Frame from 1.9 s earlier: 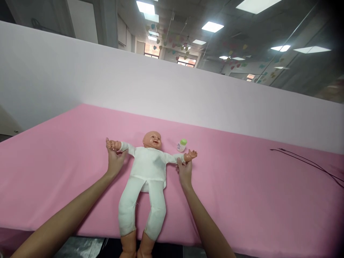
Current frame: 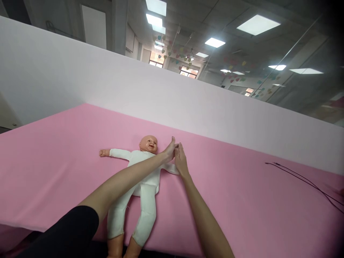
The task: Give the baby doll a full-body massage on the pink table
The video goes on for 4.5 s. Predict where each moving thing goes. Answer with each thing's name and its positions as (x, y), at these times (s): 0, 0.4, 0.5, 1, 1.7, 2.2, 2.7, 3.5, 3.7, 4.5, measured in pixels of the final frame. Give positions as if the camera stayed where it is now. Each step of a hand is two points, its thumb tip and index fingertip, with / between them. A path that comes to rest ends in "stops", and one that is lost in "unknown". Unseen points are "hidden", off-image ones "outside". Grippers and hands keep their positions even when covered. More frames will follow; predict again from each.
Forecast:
left hand: (177, 137)/(186, 148) (170, 148)/(179, 151) (168, 152)/(175, 146) (143, 149)/(148, 147) (140, 160)/(140, 150) (109, 163)/(107, 157) (120, 142)/(118, 140) (132, 144)/(128, 150) unknown
right hand: (175, 150)/(176, 142) (169, 150)/(172, 141) (164, 155)/(168, 144) (158, 163)/(159, 156) (156, 165)/(157, 157) (179, 165)/(184, 170) (177, 161)/(184, 161) (165, 154)/(166, 153) (163, 152)/(162, 154) (165, 162)/(165, 158)

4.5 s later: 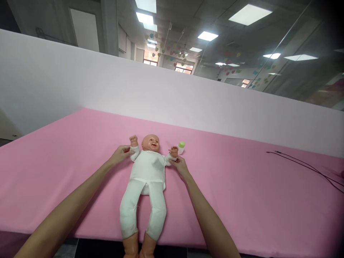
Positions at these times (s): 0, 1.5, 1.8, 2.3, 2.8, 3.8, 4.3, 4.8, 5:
left hand: (135, 151)/(135, 154) (135, 153)/(136, 152) (133, 159)/(133, 158) (136, 151)/(135, 154) unknown
right hand: (169, 160)/(168, 155) (167, 160)/(166, 158) (168, 164)/(167, 161) (168, 160)/(166, 161) (167, 162)/(166, 160) (167, 164)/(165, 162) (171, 156)/(169, 156) (183, 157)/(186, 155) (184, 159)/(186, 158)

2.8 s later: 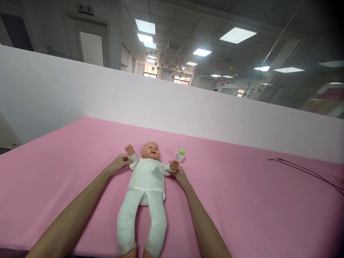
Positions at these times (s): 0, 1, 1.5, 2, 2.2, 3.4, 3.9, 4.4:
right hand: (167, 170)/(166, 168) (167, 173)/(165, 170) (171, 163)/(169, 164) (183, 165)/(186, 163) (184, 167)/(186, 166) (168, 154)/(169, 142) (147, 159)/(152, 143) (136, 173)/(144, 153)

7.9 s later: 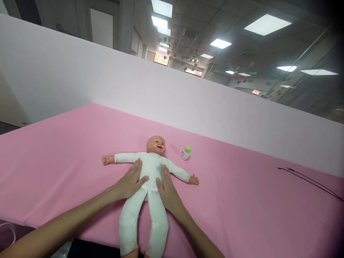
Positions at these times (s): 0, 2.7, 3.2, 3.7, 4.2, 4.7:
left hand: (148, 176)/(143, 160) (109, 229)/(117, 225) (134, 186)/(137, 185) (120, 207)/(126, 202) (124, 205)/(129, 204) (127, 197)/(128, 199)
right hand: (157, 177)/(162, 165) (188, 156)/(187, 161) (176, 158)/(175, 162) (183, 158)/(181, 161) (185, 156)/(184, 162) (173, 165)/(172, 167)

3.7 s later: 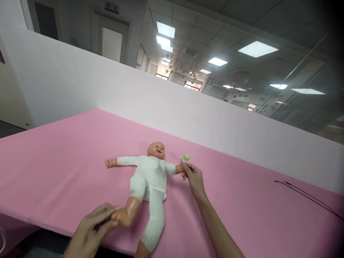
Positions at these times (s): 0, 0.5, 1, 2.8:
left hand: (123, 206)/(127, 203) (127, 205)/(130, 205) (129, 197)/(130, 200) unknown
right hand: (181, 164)/(179, 168) (184, 163)/(182, 169) (172, 170)/(171, 173) (183, 161)/(181, 165)

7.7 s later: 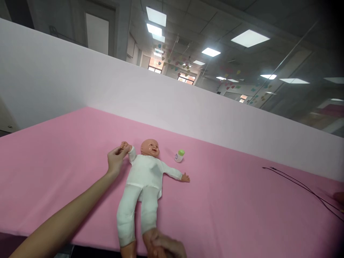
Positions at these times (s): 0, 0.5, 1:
left hand: (130, 148)/(128, 152) (139, 157)/(138, 157) (141, 158)/(140, 158)
right hand: (159, 253)/(151, 234) (161, 208)/(156, 196) (164, 208)/(158, 195)

